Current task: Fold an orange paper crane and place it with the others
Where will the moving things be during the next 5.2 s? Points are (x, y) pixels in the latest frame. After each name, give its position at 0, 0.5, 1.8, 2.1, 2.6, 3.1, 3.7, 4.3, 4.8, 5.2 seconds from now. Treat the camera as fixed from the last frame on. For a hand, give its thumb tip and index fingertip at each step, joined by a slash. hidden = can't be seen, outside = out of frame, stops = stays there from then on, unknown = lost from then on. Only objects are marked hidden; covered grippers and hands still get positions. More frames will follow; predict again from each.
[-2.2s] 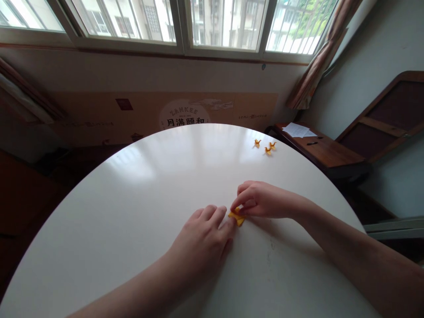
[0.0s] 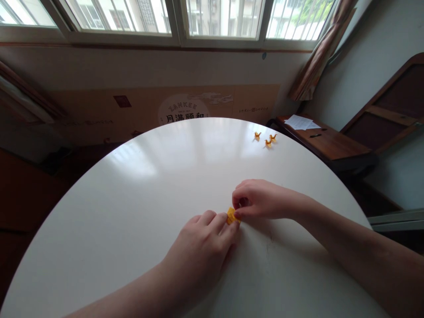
folded orange paper: (233, 216) (234, 221) (229, 215) (227, 212) (227, 204) stops
left hand: (231, 241)/(240, 227) (224, 219)/(235, 218) (217, 240)/(220, 247) (217, 238)/(224, 243) (220, 226)/(233, 215) (221, 224)/(232, 214) stops
right hand: (239, 214)/(240, 214) (239, 215)/(237, 219) (238, 218)/(234, 221) (236, 215)/(232, 218) (233, 207)/(232, 210) (234, 207)/(234, 212) (232, 205)/(233, 210) stops

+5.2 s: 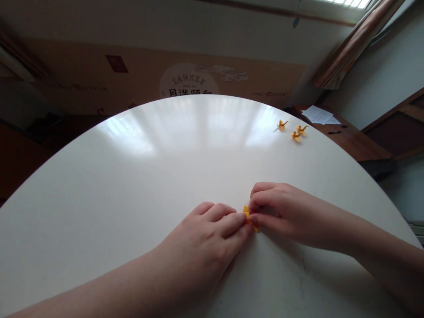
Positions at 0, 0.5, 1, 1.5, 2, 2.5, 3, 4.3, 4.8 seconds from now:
folded orange paper: (249, 218) (251, 220) (251, 220) (251, 219) (252, 218) (254, 219) (253, 220) (249, 225) (255, 246)
left hand: (244, 248)/(256, 231) (246, 248)/(257, 231) (246, 247)/(258, 230) (246, 244)/(260, 229) (245, 245)/(259, 230) (245, 245)/(261, 232) (245, 247)/(256, 232) (196, 155)/(195, 183) (205, 163)/(204, 187)
right hand: (254, 217)/(254, 224) (255, 217)/(257, 225) (255, 217)/(257, 225) (255, 216)/(256, 225) (261, 214)/(267, 212) (264, 200)/(273, 199) (260, 213)/(263, 210) (262, 228)/(244, 214) (271, 243)/(257, 238)

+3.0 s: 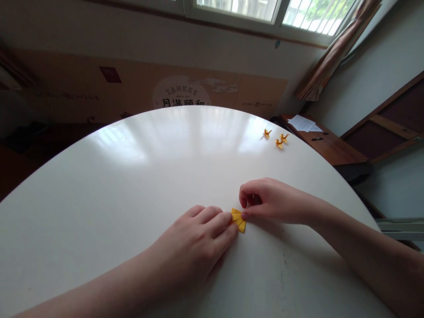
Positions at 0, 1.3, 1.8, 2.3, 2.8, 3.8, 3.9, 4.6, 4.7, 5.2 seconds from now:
folded orange paper: (238, 220) (236, 225) (241, 244) (238, 212) (225, 200) (228, 217) (232, 210) (228, 216) stops
left hand: (230, 245)/(241, 231) (186, 162)/(185, 188) (194, 169)/(194, 192) (205, 179)/(205, 195) (234, 206)/(227, 211) (218, 228)/(217, 229) (215, 224)/(213, 224) (232, 211)/(223, 215) (233, 212)/(223, 215) (229, 202)/(226, 209)
right hand: (245, 214)/(248, 211) (247, 227)/(231, 216) (254, 240)/(242, 237) (250, 218)/(245, 214) (235, 212)/(234, 208) (241, 228)/(237, 226) (244, 222)/(239, 221) (229, 217)/(231, 220) (226, 217)/(231, 221) (226, 219)/(223, 219)

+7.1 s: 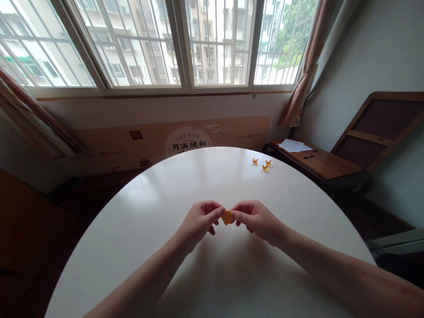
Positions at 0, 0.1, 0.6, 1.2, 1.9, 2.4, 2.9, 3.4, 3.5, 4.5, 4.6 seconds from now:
folded orange paper: (228, 217) (227, 219) (229, 222) (229, 226) (230, 228) (228, 227) (229, 224) (228, 220) (228, 217) stops
left hand: (228, 209)/(227, 216) (228, 213)/(227, 218) (229, 216)/(226, 221) (231, 221)/(225, 226) (235, 221)/(228, 228) (231, 218)/(225, 230) (227, 216)/(225, 223) (227, 213)/(227, 220) (229, 216)/(228, 218) (226, 209)/(226, 223) (226, 208)/(226, 223)
right hand: (229, 213)/(227, 220) (229, 215)/(227, 222) (229, 219)/(232, 221) (231, 224)/(233, 223) (230, 224)/(233, 224) (229, 224)/(229, 225) (229, 219)/(233, 221) (230, 215)/(232, 219) (229, 214)/(233, 218) (228, 216)/(228, 222) (227, 217)/(228, 223)

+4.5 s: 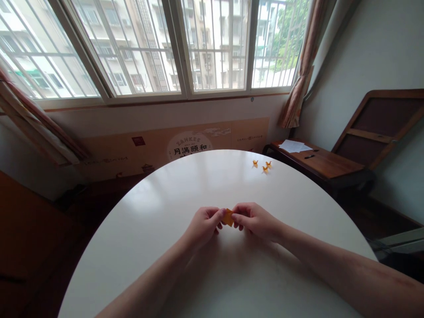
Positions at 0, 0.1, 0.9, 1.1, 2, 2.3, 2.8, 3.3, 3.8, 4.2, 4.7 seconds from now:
left hand: (228, 209)/(229, 224) (228, 209)/(229, 224) (226, 213)/(228, 210) (226, 211)/(226, 214) (229, 219)/(232, 221) (228, 218)/(231, 220) (228, 218)/(231, 219) (226, 217)/(229, 218) (222, 219)/(224, 221) (225, 215)/(229, 210) (227, 214)/(227, 216)

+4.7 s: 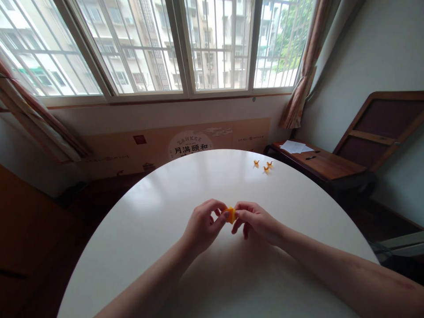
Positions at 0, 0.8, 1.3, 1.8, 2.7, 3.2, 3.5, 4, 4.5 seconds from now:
left hand: (227, 213)/(227, 215) (229, 215)/(229, 214) (227, 214)/(228, 216) (228, 214)/(229, 217) (229, 208)/(225, 202) (232, 217)/(230, 212) stops
right hand: (233, 213)/(233, 220) (230, 213)/(234, 215) (233, 210)/(236, 212) (233, 214)/(237, 210) (233, 209)/(238, 209) (231, 211)/(238, 210) (232, 209)/(238, 210) (231, 213)/(236, 212) (232, 214)/(235, 214)

